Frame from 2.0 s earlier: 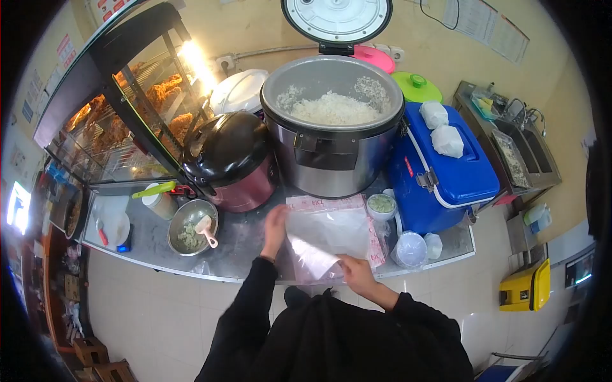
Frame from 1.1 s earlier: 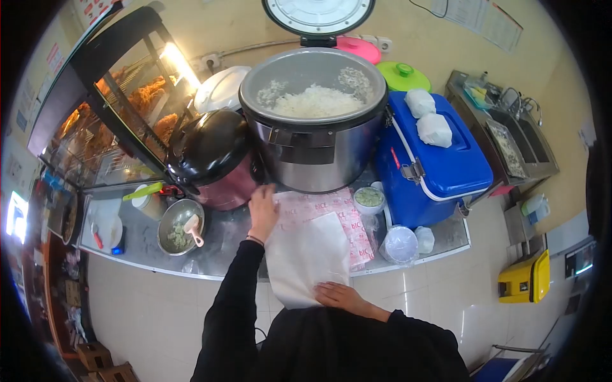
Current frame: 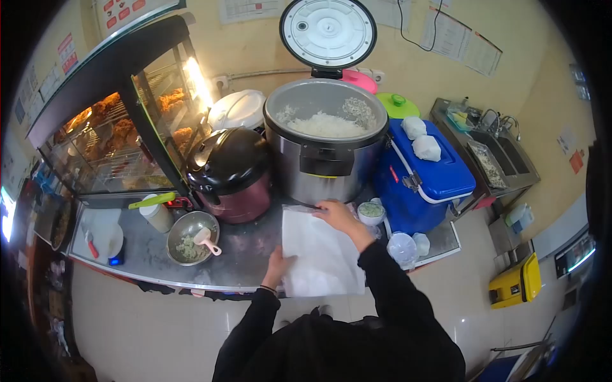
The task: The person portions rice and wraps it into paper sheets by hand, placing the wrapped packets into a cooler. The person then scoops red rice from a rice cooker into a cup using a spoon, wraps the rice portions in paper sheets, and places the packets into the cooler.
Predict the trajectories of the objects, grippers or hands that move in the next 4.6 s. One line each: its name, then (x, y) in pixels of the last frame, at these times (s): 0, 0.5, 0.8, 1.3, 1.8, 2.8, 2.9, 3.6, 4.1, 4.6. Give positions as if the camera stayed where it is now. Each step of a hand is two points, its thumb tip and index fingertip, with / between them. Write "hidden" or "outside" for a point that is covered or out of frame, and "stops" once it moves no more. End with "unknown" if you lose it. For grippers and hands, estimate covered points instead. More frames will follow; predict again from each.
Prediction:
white paper sheet / rice packet: (321, 253) (321, 235) (321, 235) (321, 235) (321, 235) (321, 235) (321, 235) (330, 241) (327, 253) (326, 258)
small plastic-lined rice cup: (371, 212) (371, 212) (370, 211) (359, 237) (316, 239) (373, 218) stops
left hand: (294, 258)/(289, 248) (352, 208)/(348, 209) (355, 194)/(366, 200) (328, 274)/(320, 256) (325, 273)/(319, 260) (316, 287)/(313, 273) (315, 287)/(314, 274) (315, 229)/(313, 225) (326, 264)/(322, 240) (319, 260)/(320, 246)
right hand: (320, 213)/(323, 208) (388, 211)/(380, 210) (385, 218)/(382, 217) (374, 223)/(355, 222) (314, 252)/(310, 228) (344, 223)/(340, 211) (345, 226)/(340, 214) (347, 225)/(356, 208) (352, 236)/(349, 238) (354, 244)/(347, 244)

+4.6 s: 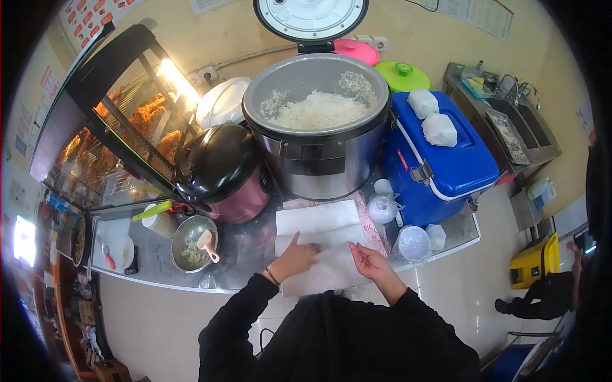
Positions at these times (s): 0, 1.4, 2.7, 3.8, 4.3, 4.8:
white paper sheet / rice packet: (323, 265) (319, 247) (485, 160) (476, 156) stops
paper-wrapped rice packet: (423, 103) (423, 103) (423, 103) (427, 85) (394, 154) (347, 203)
paper-wrapped rice packet: (436, 237) (436, 237) (436, 237) (427, 239) (515, 188) (462, 125)
left hand: (319, 264)/(321, 247) (305, 258)/(303, 242) (452, 142)/(433, 107) (430, 75)/(428, 74) (389, 144)/(396, 141) (344, 203)/(349, 188)
right hand: (358, 243)/(350, 244) (336, 255)/(336, 240) (485, 145)/(497, 142) (426, 233)/(439, 232) (523, 188)/(524, 179) (465, 117)/(470, 115)

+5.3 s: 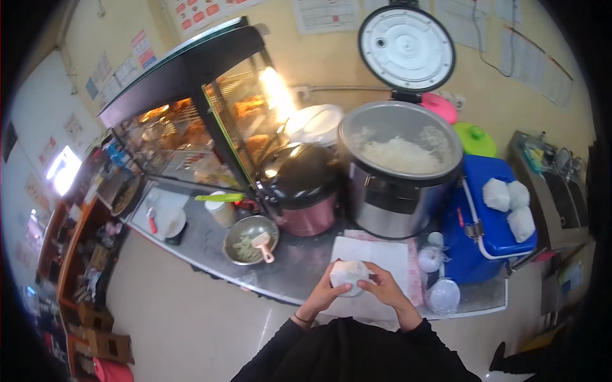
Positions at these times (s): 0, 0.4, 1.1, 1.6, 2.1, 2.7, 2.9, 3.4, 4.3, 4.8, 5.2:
paper-wrapped rice packet: (349, 277) (356, 284) (364, 283) (365, 284) (365, 286) (368, 281) (367, 280) (361, 276) stops
steel mixing bowl: (251, 240) (251, 240) (251, 240) (251, 240) (251, 240) (251, 240) (251, 240) (250, 240) (253, 245) (244, 243) (249, 272)
pink rice paddle: (262, 244) (262, 244) (262, 244) (262, 244) (262, 244) (262, 244) (262, 244) (261, 239) (242, 253) (258, 239) (243, 274)
left hand: (351, 286)/(344, 261) (349, 284)/(351, 266) (350, 277)/(350, 273) (349, 289)/(352, 281) (336, 310)/(339, 304) (337, 261)/(336, 260) (332, 249)/(330, 248) (241, 251)/(238, 251) (227, 237)/(237, 234) (219, 236)/(228, 234) (235, 246)/(239, 244)
right hand: (358, 285)/(358, 263) (368, 279)/(369, 275) (378, 287)/(378, 276) (378, 294)/(381, 281) (381, 304)/(385, 297) (393, 249)/(396, 249) (395, 240)/(399, 240) (264, 248)/(269, 244) (254, 255)/(254, 253) (269, 243)/(268, 241) (247, 271)/(250, 272)

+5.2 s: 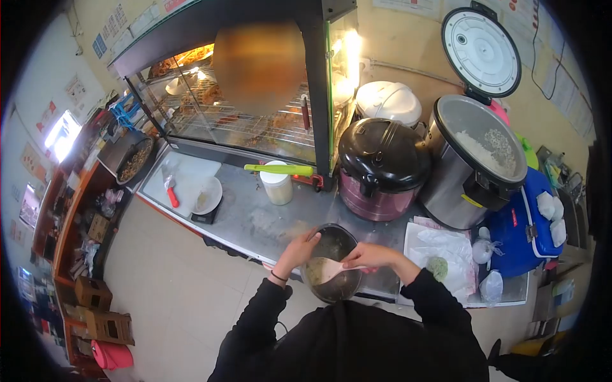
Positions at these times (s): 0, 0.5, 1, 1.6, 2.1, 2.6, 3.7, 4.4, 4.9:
small plastic-lined rice cup: (482, 251) (482, 251) (482, 251) (482, 251) (482, 251) (481, 248) (438, 266) (439, 268) (458, 265)
steel mixing bowl: (331, 264) (345, 257) (356, 251) (348, 250) (337, 248) (341, 240) stops
pink rice paddle: (333, 268) (349, 260) (457, 275) (441, 278) (351, 252) (350, 231) stops
left hand: (316, 233)/(313, 228) (331, 225)/(330, 226) (333, 227)/(339, 227) (325, 228)/(332, 228) (313, 248)/(314, 234) (381, 257)/(374, 244) (416, 258)/(412, 262) stops
right hand: (344, 266)/(340, 266) (366, 263)/(360, 260) (464, 286)/(461, 284) (444, 303)/(447, 289) (372, 258)/(373, 257) (482, 247)/(486, 238) (437, 270)/(441, 254) (439, 274)/(443, 257) (477, 257)/(478, 259)

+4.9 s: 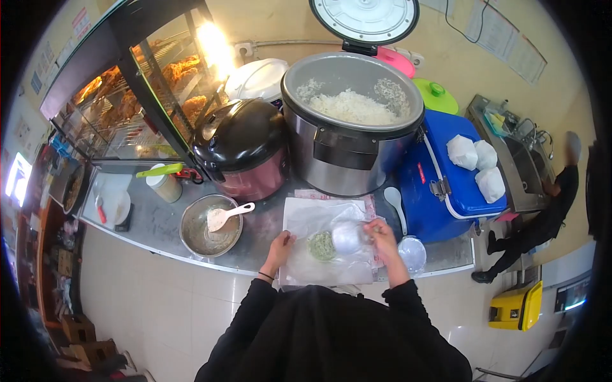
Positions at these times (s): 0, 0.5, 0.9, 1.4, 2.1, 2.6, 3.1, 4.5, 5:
paper-wrapped rice packet: (323, 245) (327, 245) (332, 258) (328, 257) (328, 253) (325, 245) (326, 245) (471, 182) (471, 180)
small plastic-lined rice cup: (348, 237) (388, 211) (386, 216) stops
left hand: (295, 238)/(289, 239) (328, 222)/(330, 203) (334, 262)/(334, 238) (327, 264)/(331, 246) (317, 260)/(322, 246) (306, 248)/(308, 237) (317, 258)/(314, 243) (327, 248)/(318, 226) (205, 246)/(187, 245)
right hand: (366, 226)/(369, 228) (374, 215)/(384, 200) (350, 272)/(352, 252) (344, 253)/(343, 251) (345, 262)/(339, 248) (342, 245)/(344, 238) (332, 261)/(342, 240) (471, 167)/(487, 166) (453, 190)/(467, 177)

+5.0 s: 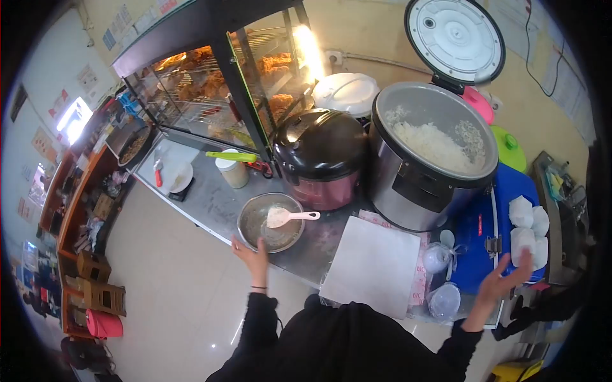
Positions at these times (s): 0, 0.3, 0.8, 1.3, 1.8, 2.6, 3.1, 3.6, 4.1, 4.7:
steel mixing bowl: (271, 223) (267, 241) (261, 340) (364, 293) (371, 286) (371, 298) hidden hidden hidden hidden
pink rice paddle: (287, 217) (287, 217) (287, 217) (361, 305) hidden hidden hidden hidden hidden hidden
large rice cooker lid: (454, 38) (454, 38) (454, 38) (454, 38) (454, 38) (454, 38) (454, 38) (455, 41) (455, 45) (456, 131)
left hand: (260, 240)/(242, 234) (248, 259)/(247, 255) (242, 351)/(241, 346) (304, 343)/(299, 340) (304, 355)/(301, 355) (290, 343)/(286, 341) unknown
right hand: (505, 252)/(520, 243) (391, 268)/(393, 266) (293, 329)/(292, 327) (371, 310)/(374, 306) (385, 290)/(380, 289) (361, 336)/(360, 333) unknown

